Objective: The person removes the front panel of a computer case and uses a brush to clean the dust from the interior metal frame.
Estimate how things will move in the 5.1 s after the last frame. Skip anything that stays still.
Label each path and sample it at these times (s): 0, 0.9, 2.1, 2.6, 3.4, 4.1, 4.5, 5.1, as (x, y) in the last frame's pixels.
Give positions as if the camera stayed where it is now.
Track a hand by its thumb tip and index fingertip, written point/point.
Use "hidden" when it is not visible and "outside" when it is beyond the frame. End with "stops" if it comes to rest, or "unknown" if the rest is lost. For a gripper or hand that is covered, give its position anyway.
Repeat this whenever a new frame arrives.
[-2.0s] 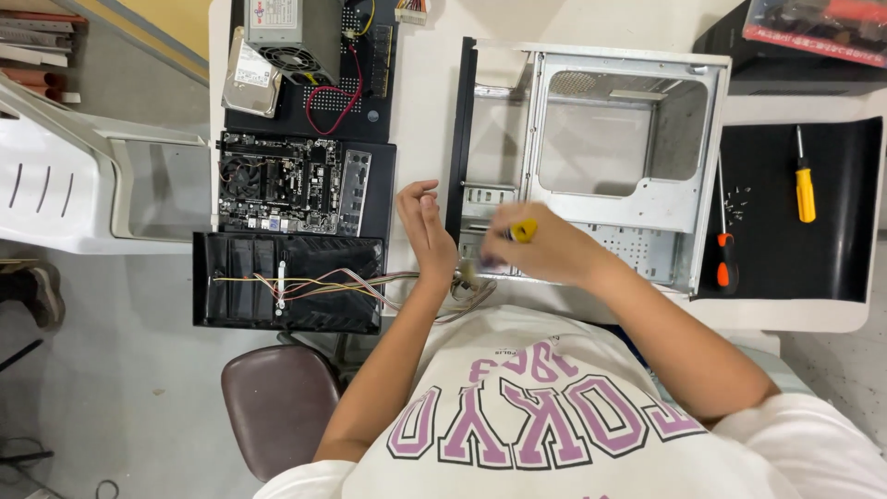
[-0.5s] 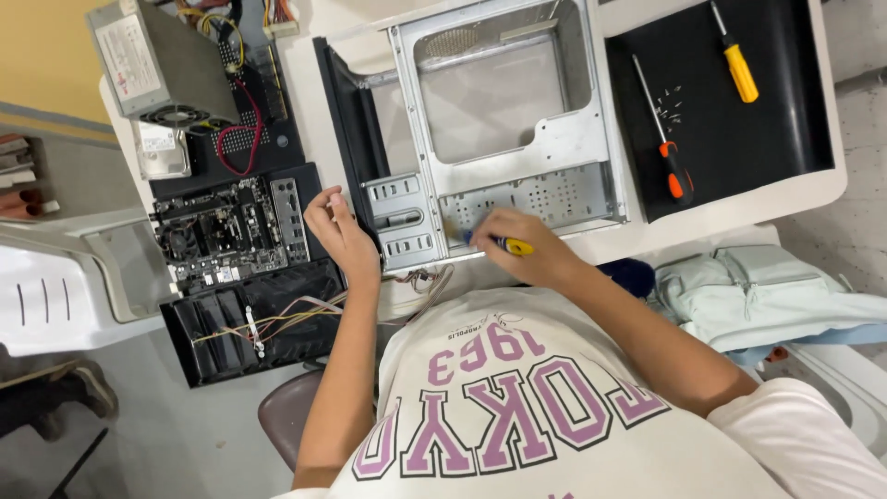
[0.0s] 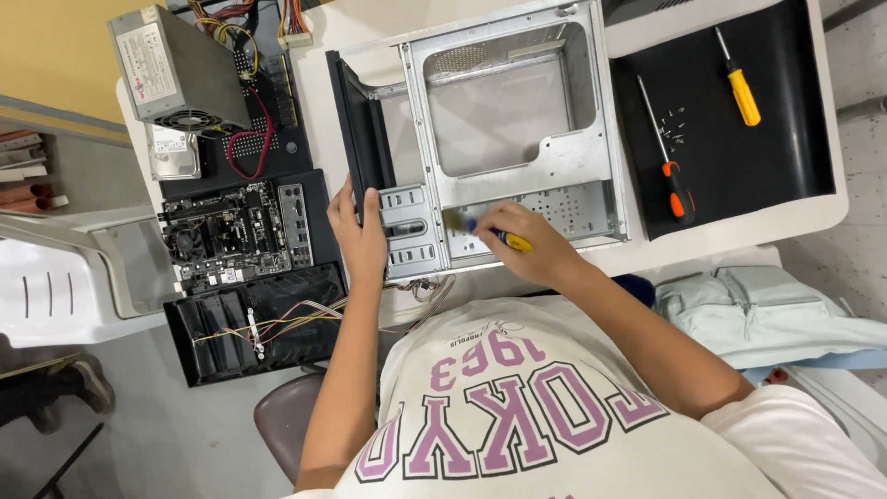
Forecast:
paintbrush with blue and yellow handle: (485, 230) (555, 220) (478, 237) (561, 228) (466, 245) (558, 227) (458, 253) (564, 221)
right hand: (479, 230)/(480, 241) (551, 224)/(549, 222) (470, 243)/(473, 246) (563, 220)/(563, 219) (448, 239)/(450, 242) (552, 243)/(556, 235) (448, 256)/(448, 257) (546, 233)/(553, 231)

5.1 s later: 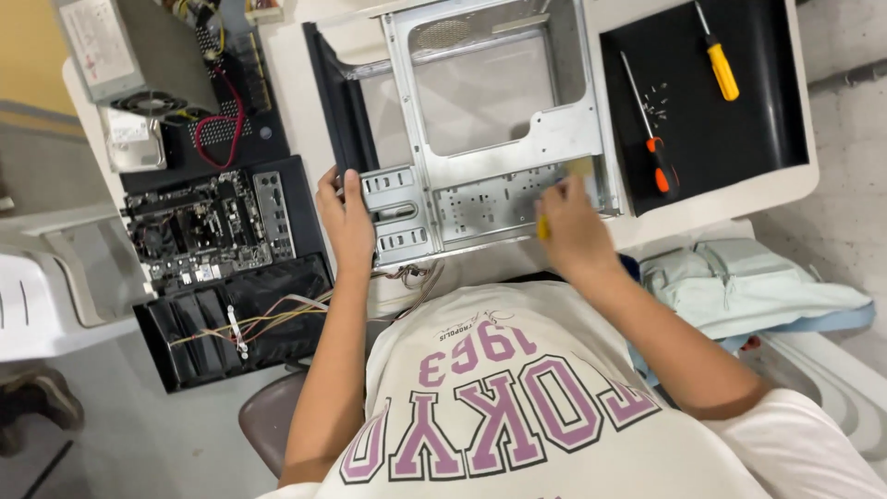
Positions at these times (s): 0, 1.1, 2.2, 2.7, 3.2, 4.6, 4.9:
paintbrush with blue and yellow handle: (559, 198) (586, 201) (543, 152) (571, 156) (451, 173) (675, 70) (666, 146)
left hand: (345, 172)/(337, 169) (363, 177)/(338, 170) (353, 178)/(331, 171) (356, 169)/(334, 164) (352, 179)/(334, 172) (360, 176)/(342, 167) (366, 177)/(340, 165)
right hand: (541, 211)/(548, 209) (577, 206)/(577, 204) (543, 143)/(537, 148) (563, 153)/(568, 160) (434, 169)/(437, 180) (673, 60)/(661, 67) (668, 138)/(646, 154)

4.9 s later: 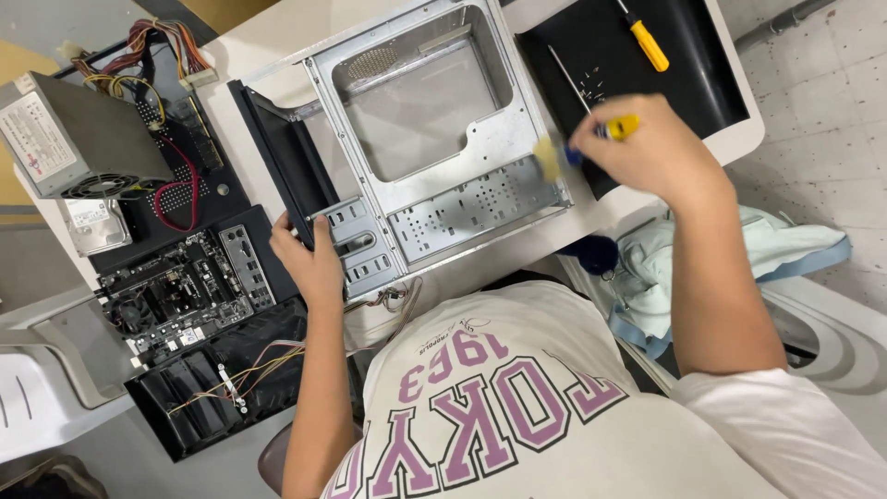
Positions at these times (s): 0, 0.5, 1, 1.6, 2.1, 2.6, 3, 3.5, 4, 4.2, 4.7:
paintbrush with blue and yellow handle: (585, 143) (633, 204) (403, 291) (387, 302) (339, 243) (346, 237) (357, 186) (226, 127) (424, 2) outside (550, 143)
left hand: (317, 219)/(291, 212) (412, 285)/(374, 251) (348, 308)/(311, 275) (360, 299)/(328, 274) (356, 299)/(330, 272) (356, 300)/(330, 271) (355, 302)/(332, 270) (358, 296)/(329, 274) (349, 287)/(332, 273) (347, 301)/(336, 271) (296, 260)/(298, 249)
right hand: (585, 135)/(570, 153) (646, 190)/(620, 204) (401, 290)/(399, 286) (386, 315)/(379, 306) (328, 235)/(333, 231) (348, 240)/(348, 241) (358, 194)/(357, 193) (218, 125)/(231, 133) outside outside (548, 99)/(532, 87)

